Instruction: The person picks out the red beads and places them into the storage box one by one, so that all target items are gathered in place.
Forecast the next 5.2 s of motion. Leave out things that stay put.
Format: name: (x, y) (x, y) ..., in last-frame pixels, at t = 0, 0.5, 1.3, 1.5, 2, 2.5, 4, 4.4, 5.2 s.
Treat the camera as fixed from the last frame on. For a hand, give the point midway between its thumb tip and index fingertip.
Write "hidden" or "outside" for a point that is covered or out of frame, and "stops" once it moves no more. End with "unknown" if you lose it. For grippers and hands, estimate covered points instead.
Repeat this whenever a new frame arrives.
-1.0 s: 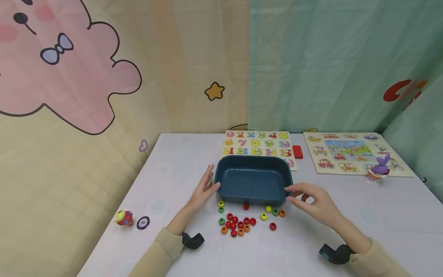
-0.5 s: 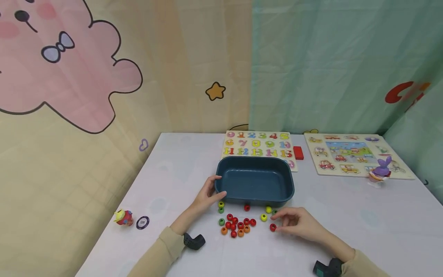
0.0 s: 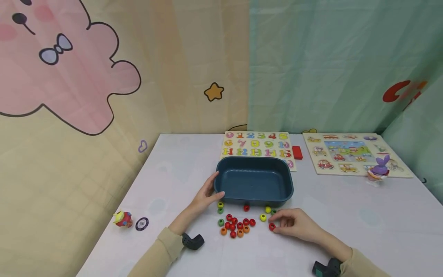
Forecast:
red bead: (272, 227) (266, 218) (229, 169) (230, 172) stops
red bead: (246, 208) (246, 208) (246, 208) (246, 208) (246, 208) (246, 208) (247, 212) (248, 212) (241, 171)
right hand: (271, 227) (265, 217) (226, 170) (226, 172) (229, 173) (232, 163) (244, 214) (245, 214) (239, 172)

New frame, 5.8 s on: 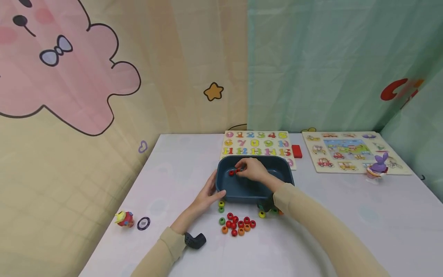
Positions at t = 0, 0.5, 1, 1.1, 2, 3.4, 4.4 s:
red bead: (253, 224) (253, 224) (253, 224) (253, 224) (252, 223) (241, 169) (241, 172)
right hand: (235, 172) (235, 172) (235, 166) (236, 167) (251, 224) (240, 170) (239, 172)

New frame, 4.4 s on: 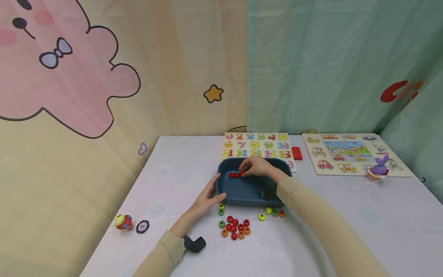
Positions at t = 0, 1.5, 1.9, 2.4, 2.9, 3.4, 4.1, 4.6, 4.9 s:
red bead: (246, 223) (246, 223) (246, 223) (249, 221) (245, 175) (244, 170) (248, 173) stops
right hand: (239, 174) (243, 224) (243, 226) (244, 223) (242, 176) (242, 170) (244, 174) (244, 169) (241, 168)

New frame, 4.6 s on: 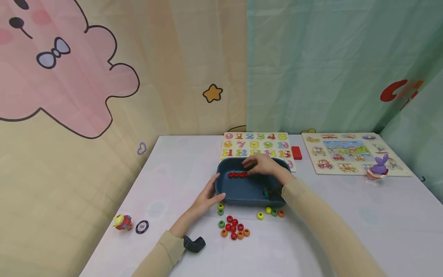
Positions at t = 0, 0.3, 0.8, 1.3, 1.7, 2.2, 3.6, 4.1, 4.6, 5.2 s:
red bead: (240, 227) (240, 227) (240, 227) (241, 225) (241, 222) (243, 212) (252, 174) stops
right hand: (243, 169) (240, 168) (234, 220) (231, 225) (231, 225) (236, 213) (249, 174) (250, 169) (233, 213) (230, 224)

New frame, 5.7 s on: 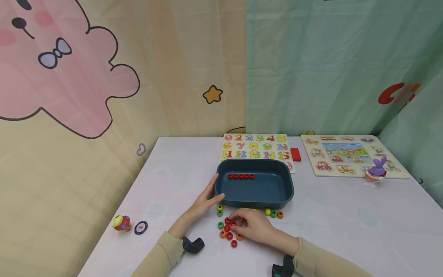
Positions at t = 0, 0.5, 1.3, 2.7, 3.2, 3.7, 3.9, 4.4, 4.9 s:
red bead: (233, 223) (235, 218) (229, 175) (230, 182) stops
red bead: (227, 221) (227, 221) (227, 221) (227, 221) (227, 221) (230, 220) (230, 218) (231, 176) (235, 181)
right hand: (228, 226) (230, 220) (225, 176) (227, 211) (226, 223) (226, 222) (227, 219) (229, 177) (231, 182)

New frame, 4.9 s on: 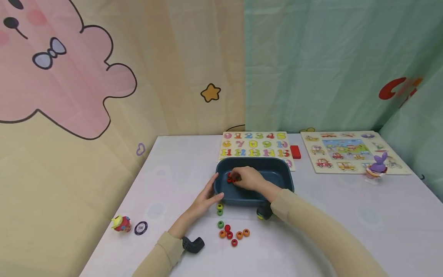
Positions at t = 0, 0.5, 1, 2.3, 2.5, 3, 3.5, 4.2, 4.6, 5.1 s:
red bead: (227, 228) (227, 228) (227, 228) (236, 186) (237, 174) (240, 179) stops
red bead: (229, 235) (229, 235) (229, 235) (229, 235) (229, 235) (229, 235) (229, 235) (229, 235) (228, 239) (233, 220)
right hand: (231, 181) (230, 172) (227, 217) (232, 188) (233, 175) (236, 179) (236, 172) (226, 231) (222, 238) (227, 220)

